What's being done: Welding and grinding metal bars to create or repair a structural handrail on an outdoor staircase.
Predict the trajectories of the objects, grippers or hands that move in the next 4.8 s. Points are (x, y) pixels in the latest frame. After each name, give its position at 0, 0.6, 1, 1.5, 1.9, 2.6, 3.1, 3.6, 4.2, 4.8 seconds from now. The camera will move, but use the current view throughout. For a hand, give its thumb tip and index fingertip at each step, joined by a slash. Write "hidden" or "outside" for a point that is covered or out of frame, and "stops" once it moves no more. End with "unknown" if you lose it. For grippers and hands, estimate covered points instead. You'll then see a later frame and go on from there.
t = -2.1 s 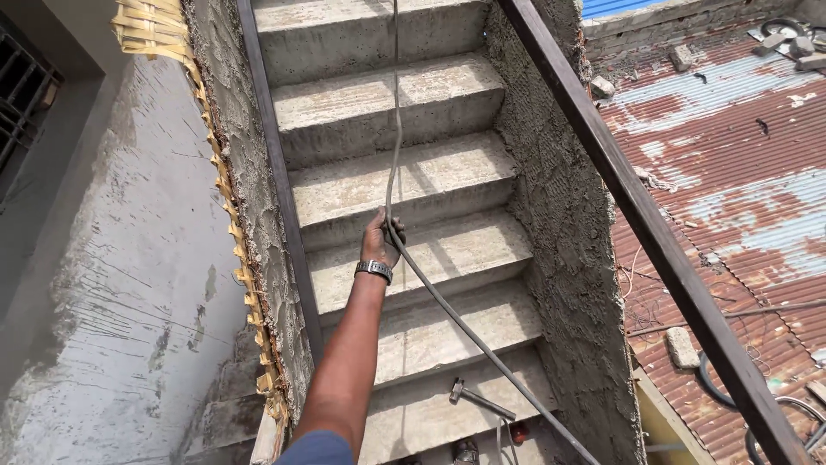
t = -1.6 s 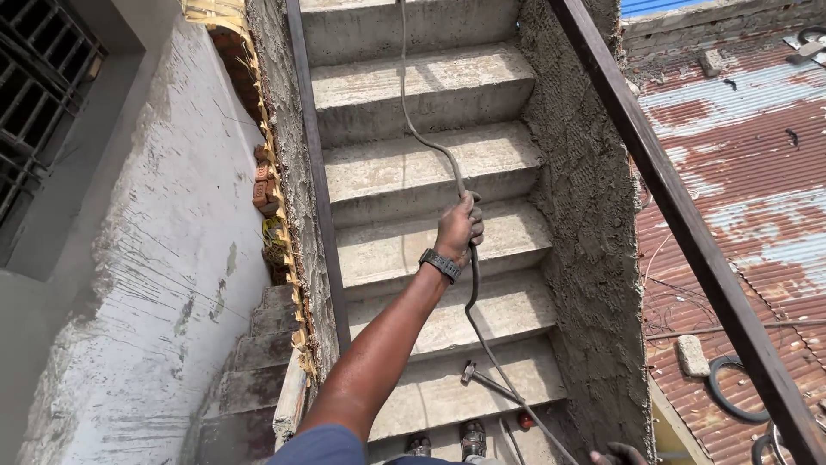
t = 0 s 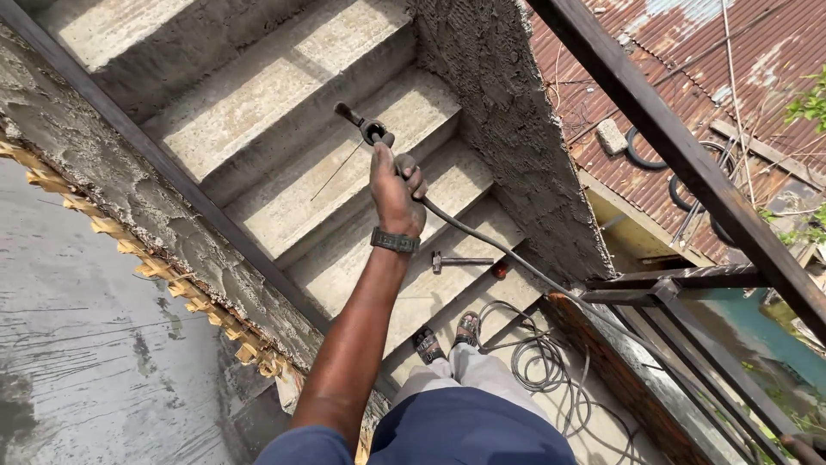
black electrode holder with cable: (378, 139) (557, 238) (692, 273) (661, 372) (644, 388) (658, 366) (670, 353) (659, 365) (626, 380) (623, 390)
thin welding rod: (337, 171) (506, 141) (627, 111) (600, 218) (641, 253) (673, 218) (689, 203) (649, 224) (625, 257) (628, 262)
left hand: (379, 148)/(396, 137) (570, 334)/(569, 313) (608, 263)/(609, 236) (667, 280)/(672, 274) (708, 344)/(714, 343) (726, 283)/(729, 280) (738, 274)/(740, 271) (689, 289)/(692, 286) (674, 323)/(675, 322) (679, 332)/(679, 332)

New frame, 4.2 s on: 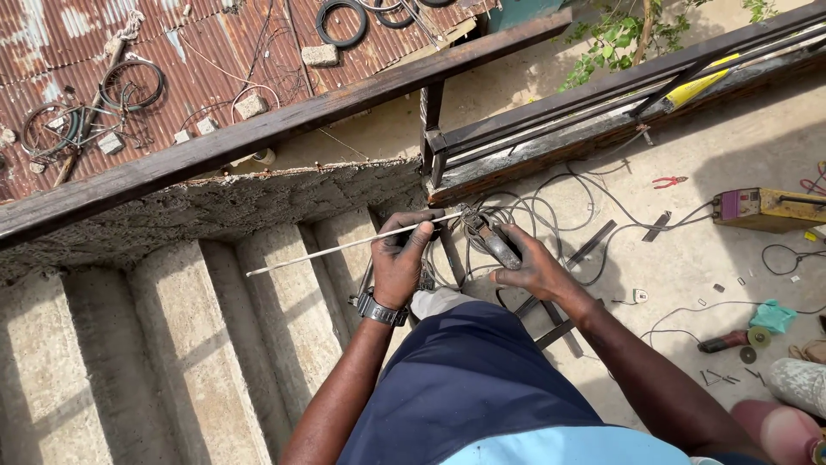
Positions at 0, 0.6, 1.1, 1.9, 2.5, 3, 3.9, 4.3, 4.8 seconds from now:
black electrode holder with cable: (492, 242) (497, 254) (503, 251) (478, 214) (378, 146) (333, 148) (304, 180) (313, 172) (325, 171)
thin welding rod: (354, 244) (360, 244) (365, 229) (270, 246) (327, 169) (260, 153) (336, 42) (323, 30) (416, 77)
left hand: (431, 226)/(433, 220) (439, 226)/(442, 222) (443, 222)/(446, 217) (336, 220)/(340, 211) (352, 186)/(382, 166) (313, 176)/(338, 149) (285, 182)/(305, 164) (295, 173)/(317, 162) (324, 187)/(321, 162)
right hand: (493, 277)/(508, 228) (502, 280)/(504, 242) (507, 279)/(501, 253) (474, 247)/(488, 203) (383, 174)/(396, 137) (349, 213)/(358, 171) (360, 143)/(344, 137) (346, 99)/(328, 109) (363, 92)/(361, 80)

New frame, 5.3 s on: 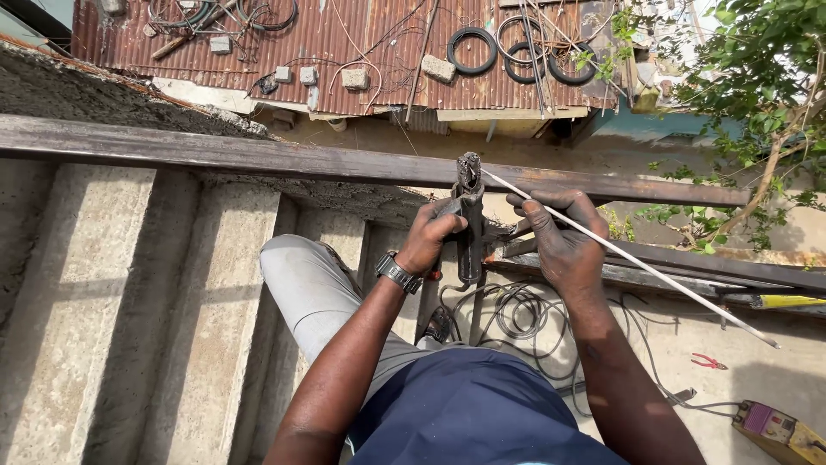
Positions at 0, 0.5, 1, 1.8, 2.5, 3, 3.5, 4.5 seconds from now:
thin welding rod: (629, 258) (596, 254) (605, 212) (570, 186) (572, 207) (572, 206) (563, 216) (519, 250)
left hand: (459, 221)/(472, 219) (453, 208)/(463, 209) (459, 211)/(477, 208) (456, 206)/(461, 215) (455, 197)/(464, 210) (457, 201)/(460, 213) (458, 200)/(463, 210) (455, 185)/(466, 194)
right hand: (528, 206)/(532, 200) (507, 195)/(515, 192) (517, 174)/(518, 178) (514, 166)/(518, 169) (520, 177)/(516, 174) (508, 174)/(509, 175) (506, 181)/(513, 182) (484, 197)/(477, 180)

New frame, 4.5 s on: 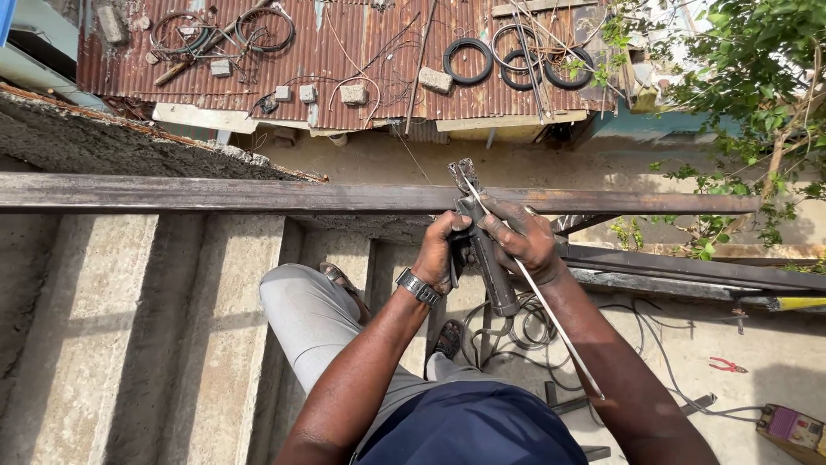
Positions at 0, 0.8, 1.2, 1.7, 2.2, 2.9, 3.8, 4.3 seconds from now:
black electrode holder with cable: (484, 243) (482, 244) (482, 245) (487, 243) (490, 241) (487, 241) (487, 235) (466, 301)
thin welding rod: (532, 284) (589, 221) (595, 82) (582, 167) (589, 151) (566, 131) (572, 148) (531, 134)
left hand: (461, 216)/(473, 225) (460, 213)/(490, 216) (464, 217)/(493, 224) (465, 214)/(491, 222) (466, 214)/(485, 220) (467, 211)/(492, 219) (468, 205)/(490, 216) (456, 277)/(464, 290)
right hand: (492, 229)/(485, 215) (507, 190)/(517, 191) (514, 144)/(520, 136) (516, 168)/(520, 165) (526, 154)/(605, 136) (507, 168)/(529, 149) (506, 156)/(514, 142) (540, 139)/(544, 138)

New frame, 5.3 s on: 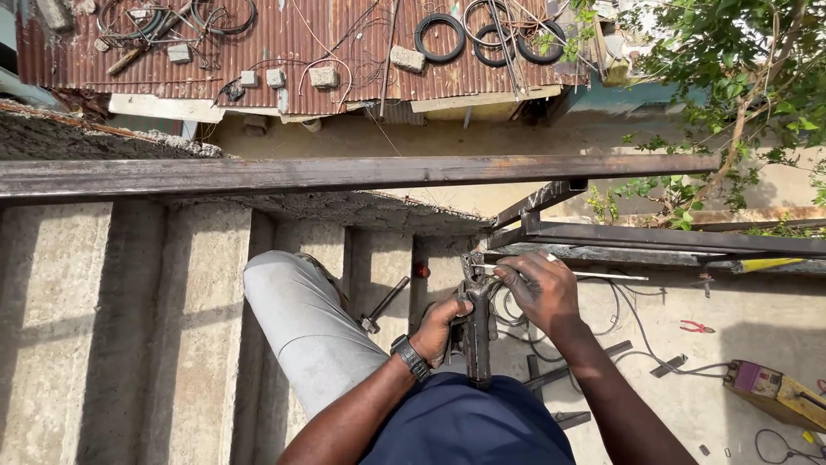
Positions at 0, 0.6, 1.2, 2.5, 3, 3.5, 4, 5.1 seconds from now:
black electrode holder with cable: (476, 316) (456, 312) (422, 312) (412, 311) (442, 279) (580, 298) (578, 323) (563, 315)
thin welding rod: (561, 271) (528, 269) (412, 258) (483, 329) (479, 317) (542, 316) (556, 323) (463, 243)
left hand: (466, 302)/(487, 309) (446, 287)/(466, 291) (403, 288)/(428, 290) (400, 319)/(413, 306) (450, 302)/(447, 263) (584, 335)/(557, 271) (555, 281)/(562, 283) (548, 268)/(552, 261)
right hand: (497, 272)/(502, 266) (467, 250)/(477, 248) (417, 257)/(427, 253) (458, 297)/(456, 276) (450, 359)/(472, 281) (562, 363)/(559, 295) (602, 382)/(579, 293) (556, 342)/(571, 302)

